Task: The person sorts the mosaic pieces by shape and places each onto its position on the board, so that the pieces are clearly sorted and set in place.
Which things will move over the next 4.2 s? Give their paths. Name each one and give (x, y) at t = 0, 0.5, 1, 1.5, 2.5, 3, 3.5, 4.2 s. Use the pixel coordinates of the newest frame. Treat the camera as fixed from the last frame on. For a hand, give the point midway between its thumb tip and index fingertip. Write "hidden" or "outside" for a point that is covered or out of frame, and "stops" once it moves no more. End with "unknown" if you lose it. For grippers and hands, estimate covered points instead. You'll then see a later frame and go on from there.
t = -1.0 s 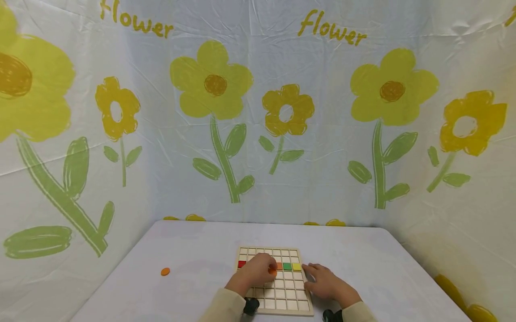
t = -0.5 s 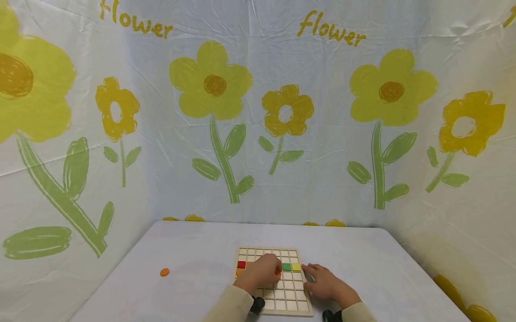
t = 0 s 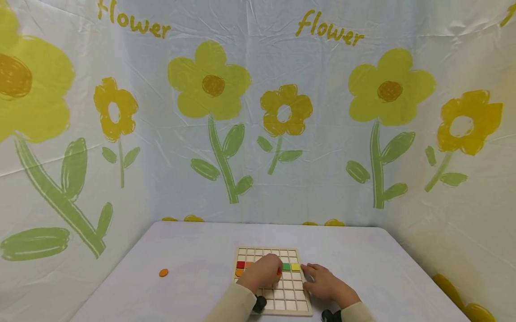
left hand: (280, 280) (282, 279) (281, 278) (275, 276) (244, 272) (227, 273) (208, 272) (185, 273)

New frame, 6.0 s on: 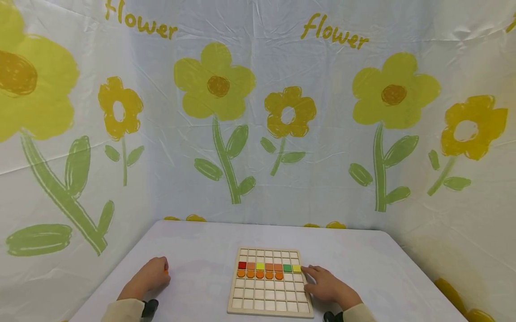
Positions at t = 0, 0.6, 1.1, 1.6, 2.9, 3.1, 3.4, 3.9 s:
orange round mosaic piece: (167, 267) (172, 269) (189, 267) (205, 269) (245, 268) (252, 270) (260, 273) (272, 274)
left hand: (166, 276) (171, 276) (189, 274) (205, 275) (247, 273) (254, 274) (262, 278) (274, 280)

